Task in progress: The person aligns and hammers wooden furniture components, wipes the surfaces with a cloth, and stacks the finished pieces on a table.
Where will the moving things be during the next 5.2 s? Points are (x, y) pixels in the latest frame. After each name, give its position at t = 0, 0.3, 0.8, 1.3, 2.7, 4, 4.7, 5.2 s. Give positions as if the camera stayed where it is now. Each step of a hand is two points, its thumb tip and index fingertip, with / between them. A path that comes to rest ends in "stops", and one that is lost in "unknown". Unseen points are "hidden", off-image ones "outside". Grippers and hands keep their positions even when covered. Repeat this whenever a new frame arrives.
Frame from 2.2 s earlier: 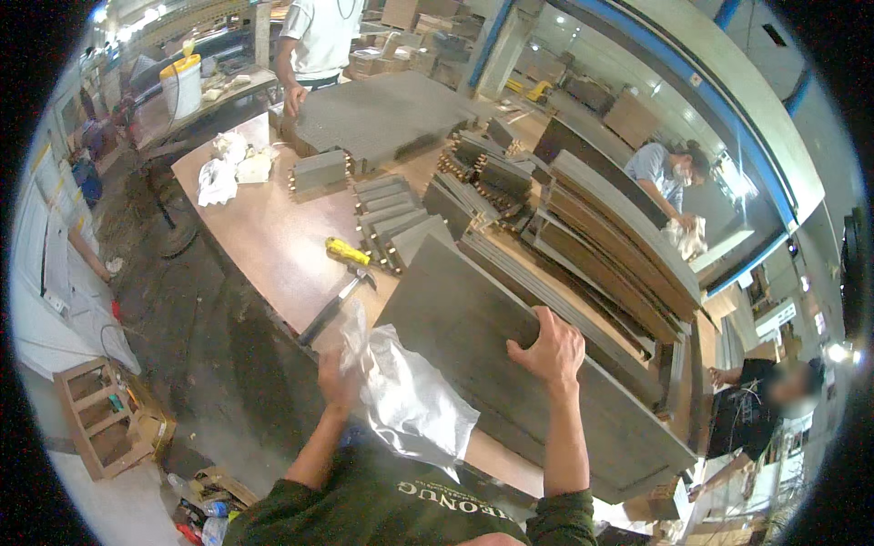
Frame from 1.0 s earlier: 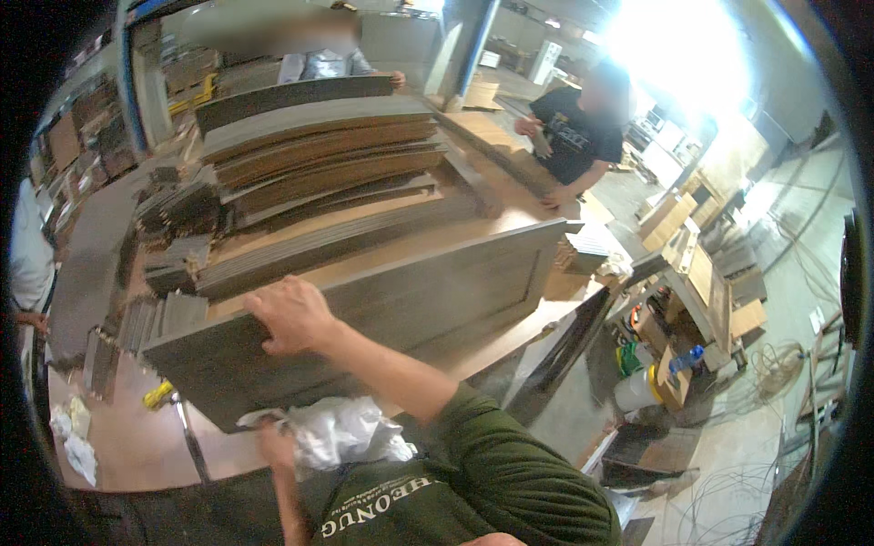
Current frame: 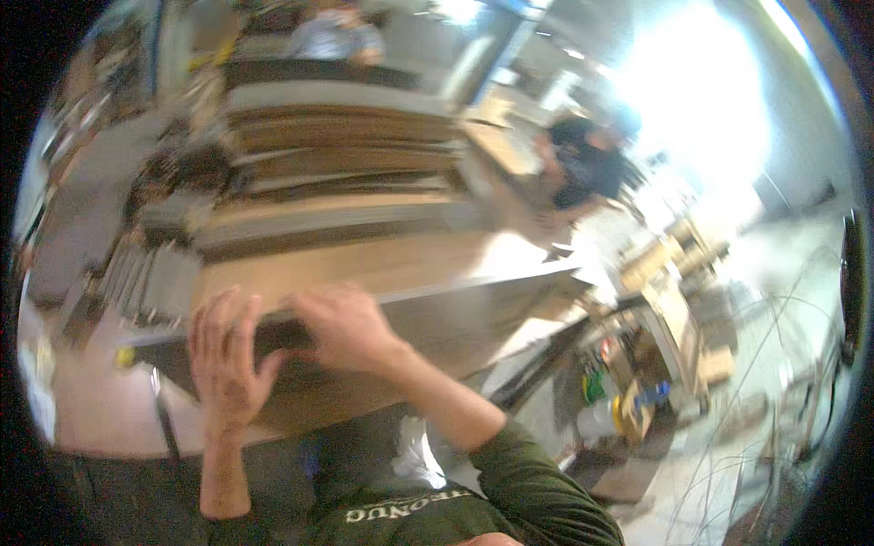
long gray wooden framed door panel: (389, 341) (443, 334) (471, 321) (476, 314) (441, 386) (414, 324) (370, 330) (375, 328)
left hand: (272, 348)/(251, 296) (262, 353)/(247, 318) (492, 287)/(499, 259) (493, 292)/(488, 256) (384, 446)/(382, 440) (364, 335)/(333, 311) (438, 410)/(423, 404) (452, 327)/(445, 328)
right hand: (295, 351)/(292, 303) (511, 302)/(539, 274) (524, 289)/(527, 271) (525, 287)/(525, 271) (554, 359)/(545, 352) (526, 289)/(521, 272) (521, 282)/(516, 259) (515, 283)/(518, 261)

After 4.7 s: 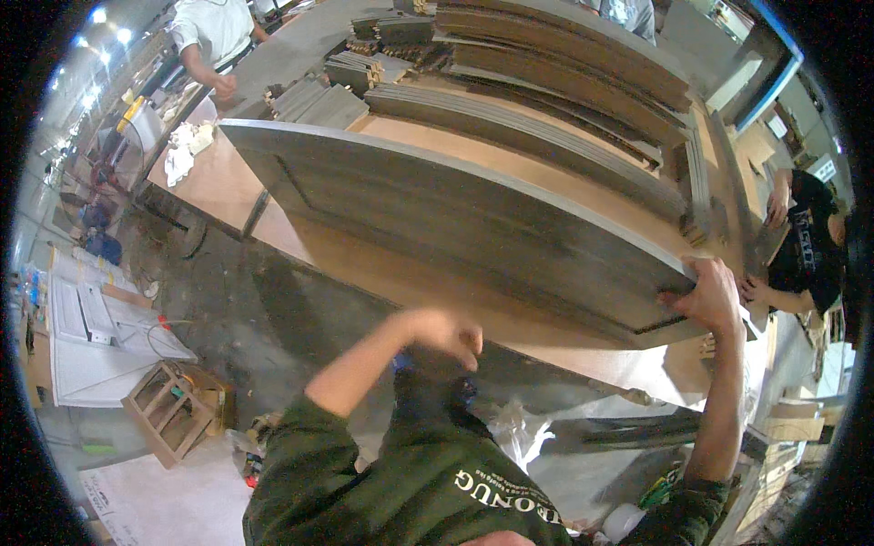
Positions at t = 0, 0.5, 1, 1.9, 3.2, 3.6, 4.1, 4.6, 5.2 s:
long gray wooden framed door panel: (471, 235) (474, 232) (484, 233) (511, 224) (383, 162) (376, 162) (367, 169) (383, 168) (393, 175)
claw hammer with black grip: (255, 213) (255, 213) (255, 213) (255, 213) (255, 213) (255, 213) (266, 184) (199, 132) (180, 75)
left hand: (476, 365)/(473, 350) (550, 286)/(549, 287) (580, 196)/(533, 155) (549, 209)/(519, 157) (320, 139)/(323, 123) (318, 139)/(321, 125) (286, 184)/(280, 179) (217, 144)/(223, 144) (215, 84)/(223, 72)
right hand: (671, 302)/(684, 269) (662, 295)/(684, 272) (666, 290)/(680, 262) (663, 280)/(677, 250) (353, 137)/(377, 113) (351, 137)/(382, 112) (338, 140)/(362, 114) (331, 145)/(354, 124) (332, 145)/(351, 126)

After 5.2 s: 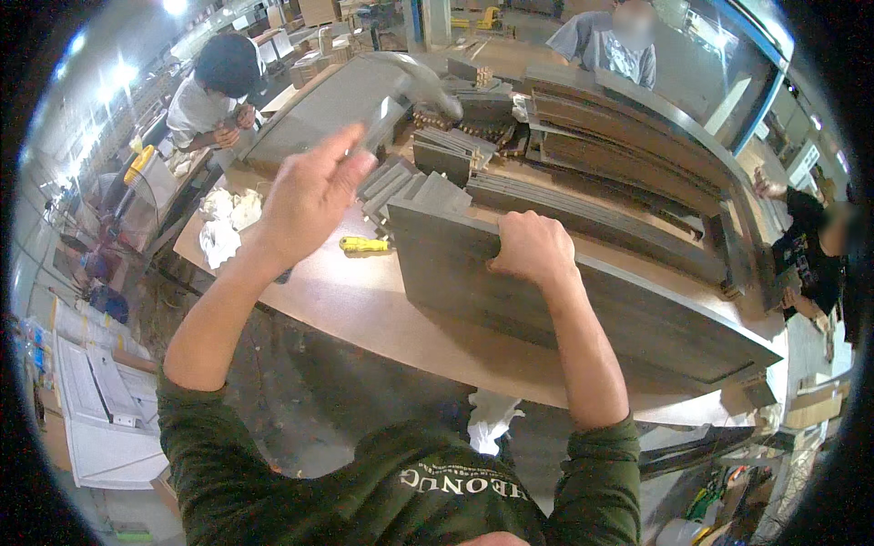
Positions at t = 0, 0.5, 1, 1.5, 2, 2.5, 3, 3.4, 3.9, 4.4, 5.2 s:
long gray wooden framed door panel: (574, 303) (576, 303) (578, 311) (573, 314) (583, 309) (648, 332) (668, 342) (678, 342) (686, 338) (691, 345) (690, 347)
claw hammer with black grip: (352, 161) (348, 154) (370, 237) (357, 217) (380, 217) (636, 302) (723, 354) (754, 333) (751, 342) (761, 333) (741, 343)
left hand: (373, 179)/(367, 157) (372, 184)/(367, 149) (371, 229)/(378, 190) (377, 222)/(378, 186) (383, 223)/(390, 189) (587, 278)/(596, 238) (679, 324)/(676, 282) (715, 306)/(715, 273) (712, 315)/(717, 284) (724, 313)/(721, 282) (707, 317)/(707, 287)
right hand: (497, 265)/(511, 243) (491, 268)/(503, 244) (491, 273)/(499, 247) (493, 265)/(499, 239) (670, 325)/(675, 303) (658, 317)/(664, 289) (736, 353)/(742, 333) stops

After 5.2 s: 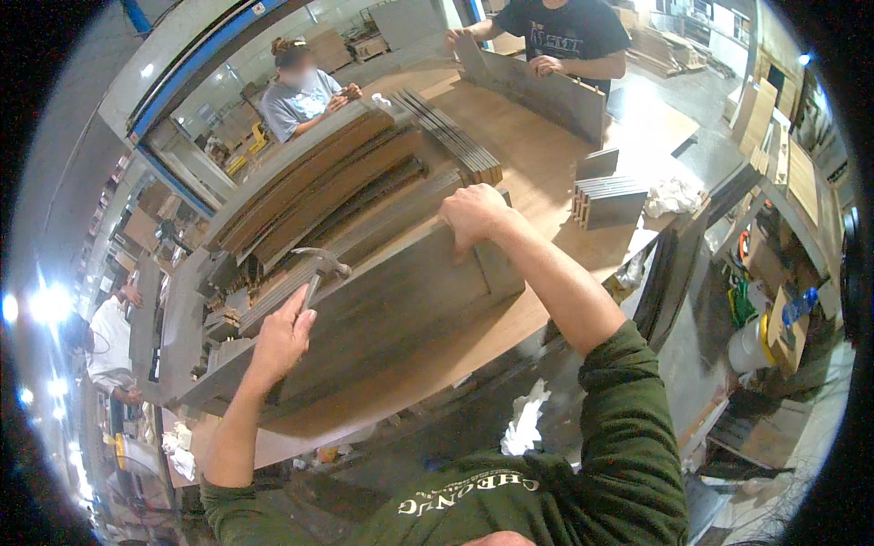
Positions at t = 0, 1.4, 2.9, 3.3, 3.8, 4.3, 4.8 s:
long gray wooden framed door panel: (378, 314) (375, 316) (350, 336) (303, 347) (286, 358) (282, 360) (323, 338)
claw hammer with black grip: (300, 314) (297, 318) (170, 403) (162, 421) (159, 404) (159, 405) (170, 403)
left hand: (306, 309)/(303, 283) (299, 309)/(296, 278) (184, 397)/(172, 370) (178, 414)/(168, 385) (175, 395)/(164, 369) (175, 396)/(164, 371) (179, 404)/(173, 375)
right hand: (466, 250)/(460, 230) (458, 254)/(455, 228) (432, 264)/(442, 234) (265, 360)/(267, 331) (261, 358)/(260, 333) (262, 361)/(261, 337) (255, 360)/(254, 340)

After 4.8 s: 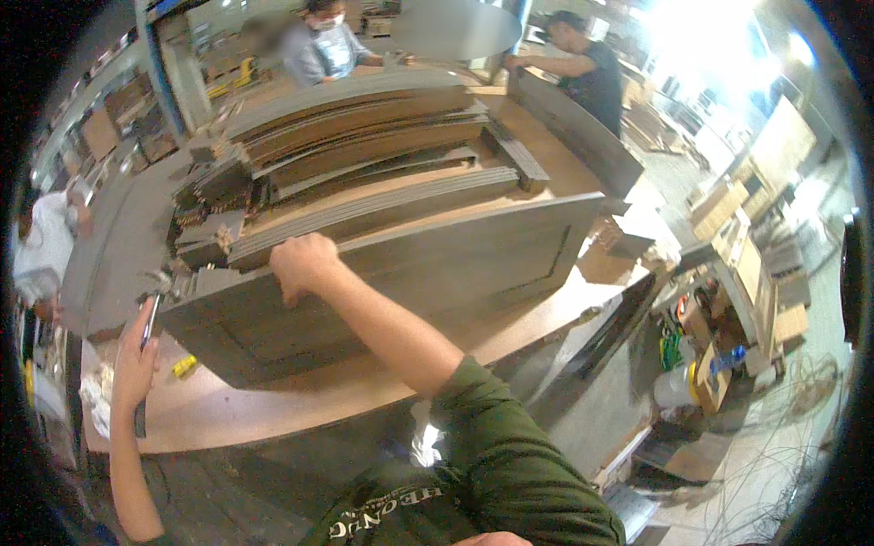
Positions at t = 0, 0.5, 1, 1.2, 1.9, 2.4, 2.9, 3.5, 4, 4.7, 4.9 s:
long gray wooden framed door panel: (396, 289) (397, 291) (382, 289) (357, 300) (368, 304) (373, 379) (405, 403) (355, 306) (382, 322) (360, 317) (355, 314)
claw hammer with black grip: (143, 348) (142, 345) (146, 328) (140, 350) (158, 394) (196, 429) stops
left hand: (149, 350)/(147, 304) (144, 347)/(138, 305) (151, 335)/(144, 291) (151, 344)/(138, 300) (164, 393)/(147, 376) (193, 420)/(214, 395) (252, 446)/(259, 448) (168, 398)/(178, 390) (187, 366)/(203, 349) (265, 395)/(259, 392) (268, 399)/(255, 389)
right hand: (290, 302)/(290, 275) (294, 307)/(292, 282) (305, 298)/(305, 275) (300, 303)/(300, 278) (321, 301)/(329, 267) (573, 310)/(580, 300) (552, 390)/(539, 385) (547, 300)/(527, 288) (560, 270)/(562, 264) (450, 244)/(461, 241) (445, 237)/(460, 232)

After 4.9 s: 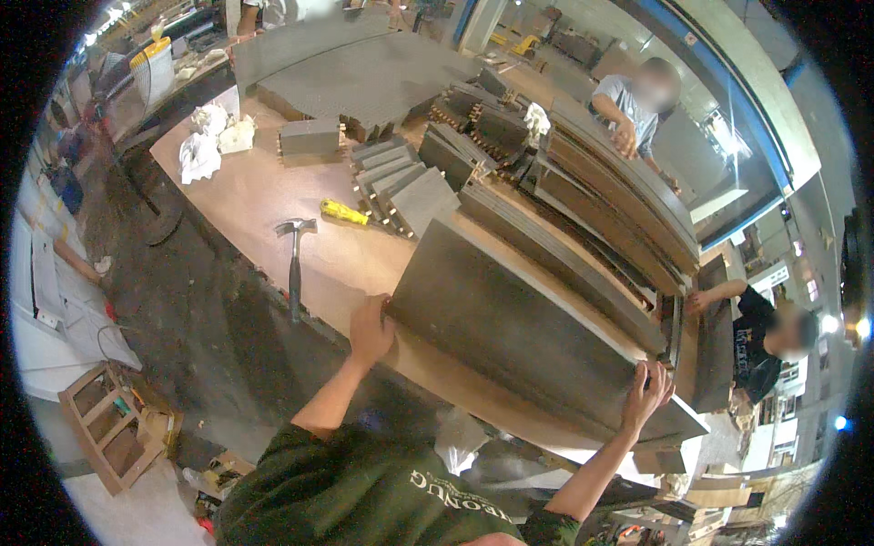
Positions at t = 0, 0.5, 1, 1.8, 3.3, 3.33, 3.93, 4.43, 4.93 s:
long gray wooden framed door panel: (533, 341) (546, 321) (516, 330) (533, 340) stops
large white wiping cloth: (459, 441) (459, 441) hidden hidden (491, 307) (468, 303) (444, 307) (465, 325) (503, 372)
left hand: (387, 315)/(387, 297) (379, 315)/(379, 293) (370, 313)/(368, 293) (397, 348)/(394, 329) (414, 274)/(414, 274) (412, 274)/(412, 274) (413, 279)/(416, 273) (421, 288)/(414, 284) (433, 306)/(425, 285)
right hand: (641, 364)/(643, 367) (604, 318)/(625, 315) (567, 323)/(583, 312) (514, 469)/(494, 463) (468, 365)/(498, 353) (442, 353)/(481, 338) (412, 343)/(444, 308) (446, 368)/(475, 345) (499, 417)/(522, 412)

